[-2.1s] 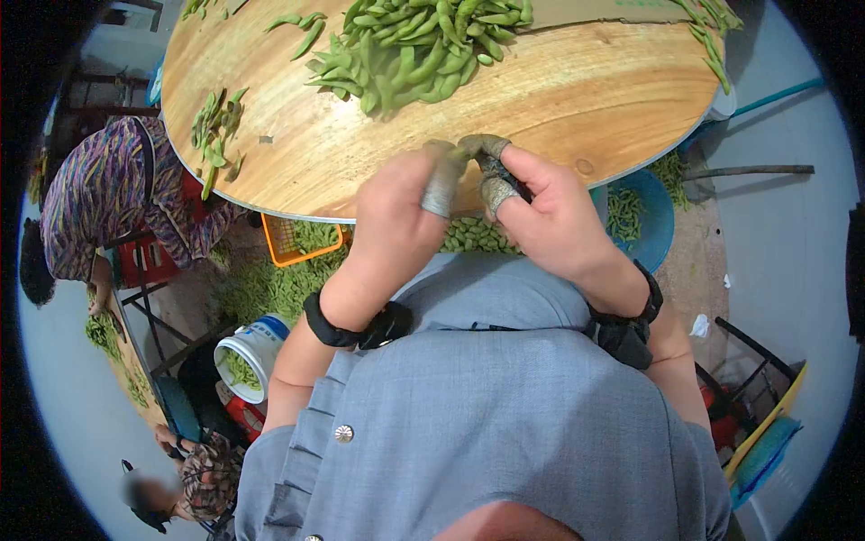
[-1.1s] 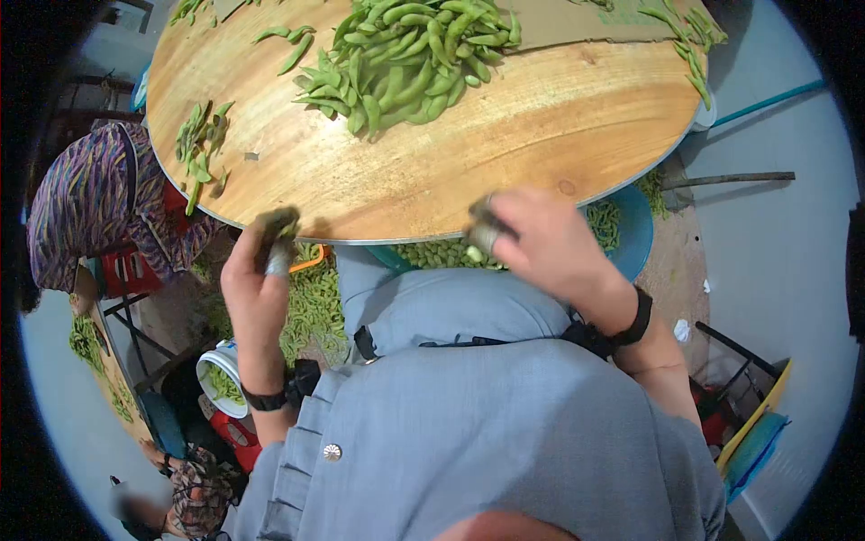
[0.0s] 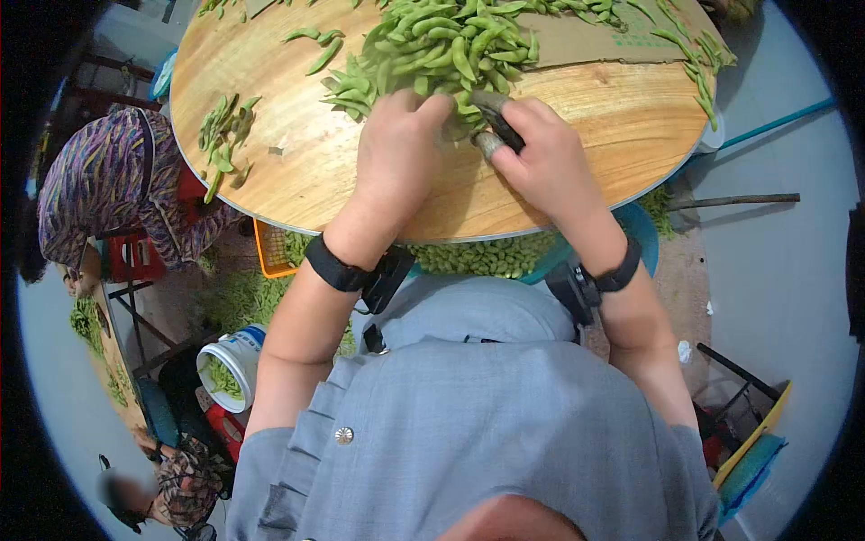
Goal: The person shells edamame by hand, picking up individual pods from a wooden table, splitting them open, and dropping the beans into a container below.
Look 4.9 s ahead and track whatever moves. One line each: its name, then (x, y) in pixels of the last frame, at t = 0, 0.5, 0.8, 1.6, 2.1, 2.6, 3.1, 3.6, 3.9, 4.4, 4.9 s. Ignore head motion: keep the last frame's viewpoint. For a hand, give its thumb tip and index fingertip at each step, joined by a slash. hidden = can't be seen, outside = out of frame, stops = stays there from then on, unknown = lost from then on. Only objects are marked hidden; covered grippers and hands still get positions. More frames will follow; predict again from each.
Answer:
small black-handled knife: (501, 127) (523, 194) (511, 189) (507, 202) (510, 206) (520, 210) (505, 227) (536, 156) (537, 216) (499, 208) (518, 262)
green edamame pod: hidden (450, 127) (420, 144) (468, 190) (470, 190) (468, 200) (429, 200) hidden hidden hidden hidden
green edamame pod: hidden (511, 135) (511, 135) (511, 135) (511, 135) (511, 135) (511, 135) (505, 146) (477, 227) (450, 179) (455, 202)
left hand: (419, 133)/(441, 105) (451, 145)/(457, 116) (434, 159)/(442, 150) (455, 210)/(454, 190) (464, 207)/(462, 188) (445, 225)/(463, 203) (405, 242)/(436, 196) (296, 238)/(288, 206) (459, 242)/(479, 247) (458, 209)/(466, 216) (440, 230)/(451, 225)
right hand: (497, 142)/(493, 116) (489, 146)/(481, 159) (490, 196)/(479, 186) (499, 217)/(466, 175) (503, 220)/(470, 181) (503, 216)/(504, 197) (492, 236)/(499, 210) (516, 170)/(538, 157) (505, 244)/(493, 208) (497, 230)/(464, 194) (494, 220)/(456, 204)

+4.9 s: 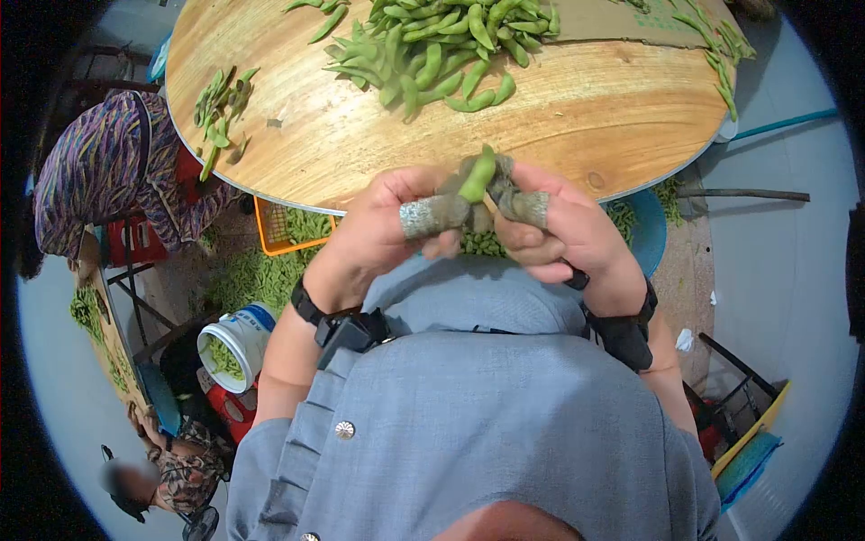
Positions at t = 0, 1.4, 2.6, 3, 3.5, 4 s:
small black-handled knife: (541, 245) (534, 190) (537, 183) (520, 189) (524, 185) (514, 195)
green edamame pod: (478, 176) (488, 211) hidden hidden hidden hidden
green edamame pod: (504, 89) (504, 89) (492, 156) (485, 174) (477, 166) (468, 198)
left hand: (455, 207)/(466, 201) (438, 238)/(485, 208) (477, 183)/(491, 170) (466, 193)/(469, 177) (469, 186)/(464, 175) (429, 219)/(462, 186)
right hand: (516, 198)/(474, 178) (513, 217)/(524, 189) (525, 193)/(497, 160) (514, 201)/(479, 165) (520, 200)/(485, 158) (501, 210)/(513, 192)

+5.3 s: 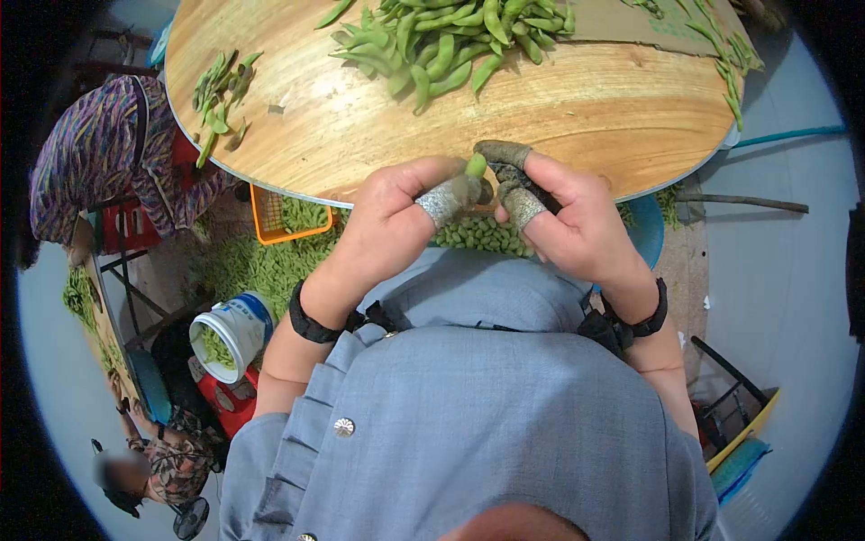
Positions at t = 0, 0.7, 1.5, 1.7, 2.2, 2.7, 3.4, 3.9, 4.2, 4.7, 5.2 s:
small black-handled knife: (532, 188) (516, 183) (537, 186) (540, 192) (510, 196) (497, 92) (509, 186) (536, 150) (527, 171) (520, 170) (523, 178)
green edamame pod: (474, 168) (481, 173) (494, 185) (497, 226) (481, 223) (316, 266) hidden hidden hidden hidden hidden
green edamame pod: (484, 73) (484, 73) (484, 73) (484, 73) (484, 73) (481, 74) (483, 119) (484, 146) (481, 143) (484, 159) (485, 161)
left hand: (472, 193)/(485, 186) (467, 191)/(467, 178) (469, 199)/(473, 190) (468, 232)/(479, 243) (452, 245)/(469, 230) (304, 277)/(310, 253) (482, 140)/(500, 161) (478, 179)/(494, 177) (468, 169)/(481, 169) (462, 180)/(455, 161) (455, 181)/(457, 171)
right hand: (517, 208)/(490, 158) (510, 193)/(476, 166) (519, 185)/(518, 164) (512, 213)/(508, 211) (498, 221)/(507, 196) (487, 111)/(503, 93) (501, 199)/(504, 168) (507, 170)/(491, 145) (522, 188)/(490, 139) (507, 177)/(479, 148) (511, 186)/(484, 167)

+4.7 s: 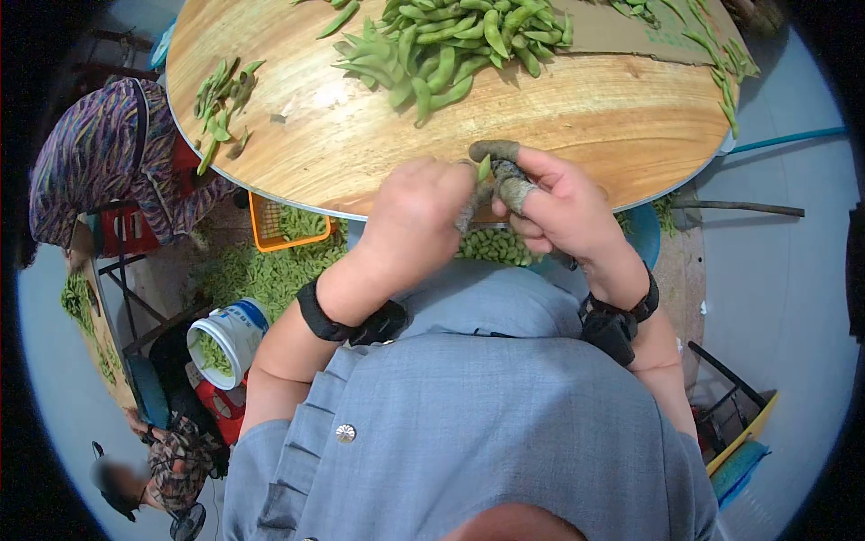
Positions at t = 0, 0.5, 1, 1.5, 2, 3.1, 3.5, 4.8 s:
small black-handled knife: (519, 183) (522, 191) (538, 203) (525, 199) (516, 216) (440, 94) (488, 164) (501, 186)
green edamame pod: (484, 170) (485, 174) (492, 192) (471, 199) (486, 227) hidden hidden hidden
green edamame pod: (422, 100) (422, 100) (422, 100) (422, 100) (422, 100) (421, 95) (450, 138) (460, 170)
left hand: (462, 192)/(455, 173) (455, 194)/(458, 184) (471, 219)/(466, 215) (447, 242)/(459, 234) (449, 259)/(469, 246) (314, 258)/(318, 229) (426, 168)/(436, 142) (434, 200)/(448, 184)
right hand: (507, 190)/(479, 160) (510, 199)/(484, 179) (521, 200)/(516, 182) (498, 218)/(507, 191) (504, 247)/(512, 215) (421, 116)/(446, 100) (461, 181)/(475, 163) (499, 208)/(463, 167)

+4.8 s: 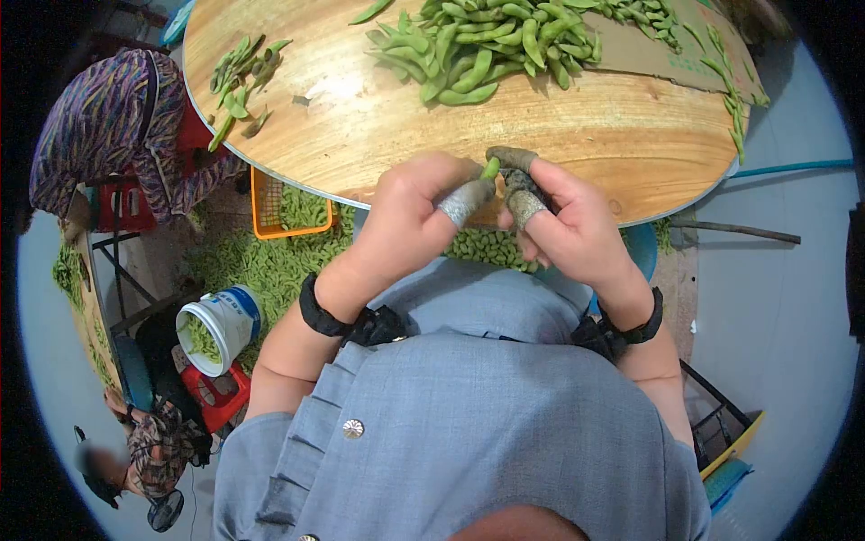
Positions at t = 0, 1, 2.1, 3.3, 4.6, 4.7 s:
small black-handled knife: (531, 191) (535, 178) (546, 190) (549, 179) (556, 240) (558, 244)
green edamame pod: (489, 170) (500, 159) (504, 198) hidden hidden hidden
green edamame pod: (468, 96) (468, 96) (468, 96) (474, 136) (495, 177) (495, 183)
left hand: (463, 198)/(478, 183) (477, 178)/(475, 163) (482, 213)/(488, 203) (474, 173)/(489, 155) (489, 200)/(488, 201) (488, 193)/(490, 201)
right hand: (528, 211)/(495, 168) (529, 190)/(502, 160) (524, 209)/(522, 186) (512, 197)/(508, 175) (530, 192)/(493, 177) (529, 194)/(498, 187)

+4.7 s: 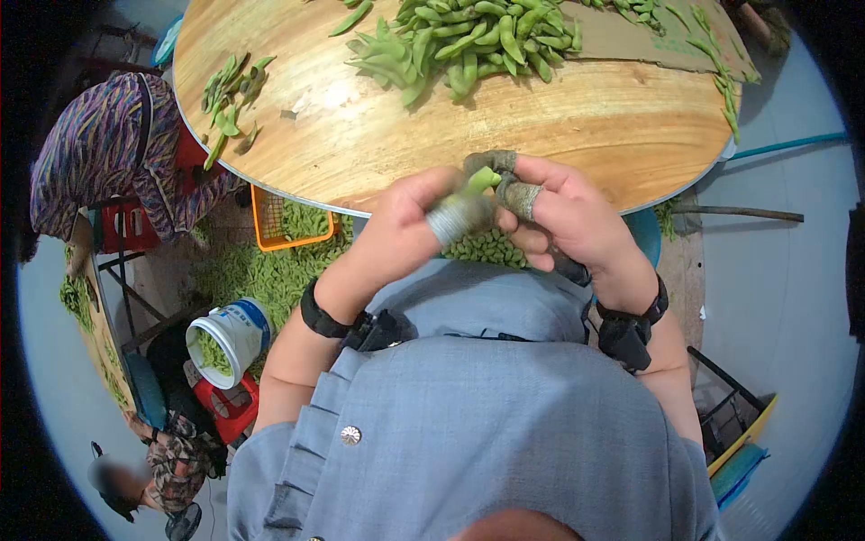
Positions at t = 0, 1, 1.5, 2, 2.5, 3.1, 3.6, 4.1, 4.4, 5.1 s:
small black-handled knife: (543, 238) (524, 193) (539, 186) (511, 188) (542, 196) (553, 170) (524, 192) (531, 198) (561, 258) (539, 234)
green edamame pod: (480, 181) (489, 173) (491, 194) (489, 210) (462, 139) hidden hidden hidden hidden hidden
green edamame pod: hidden hidden hidden hidden (478, 173) (490, 187) (483, 160) (497, 180) (503, 192) (488, 161)
left hand: (470, 192)/(474, 200) (471, 198)/(472, 181) (473, 213)/(484, 198) (465, 225)/(478, 209) (451, 156)/(475, 143) (466, 213)/(479, 191) (472, 191)/(484, 186) (479, 200)/(484, 187) (466, 198)/(486, 217) (467, 200)/(465, 180)
right hand: (510, 189)/(479, 185) (518, 213)/(486, 178) (514, 201)/(503, 171) (510, 212)/(520, 188) (507, 208)/(511, 183) (524, 184)/(511, 167) (521, 201)/(484, 163) (518, 195)/(489, 167) (537, 197)/(494, 180) (512, 189)/(485, 181)

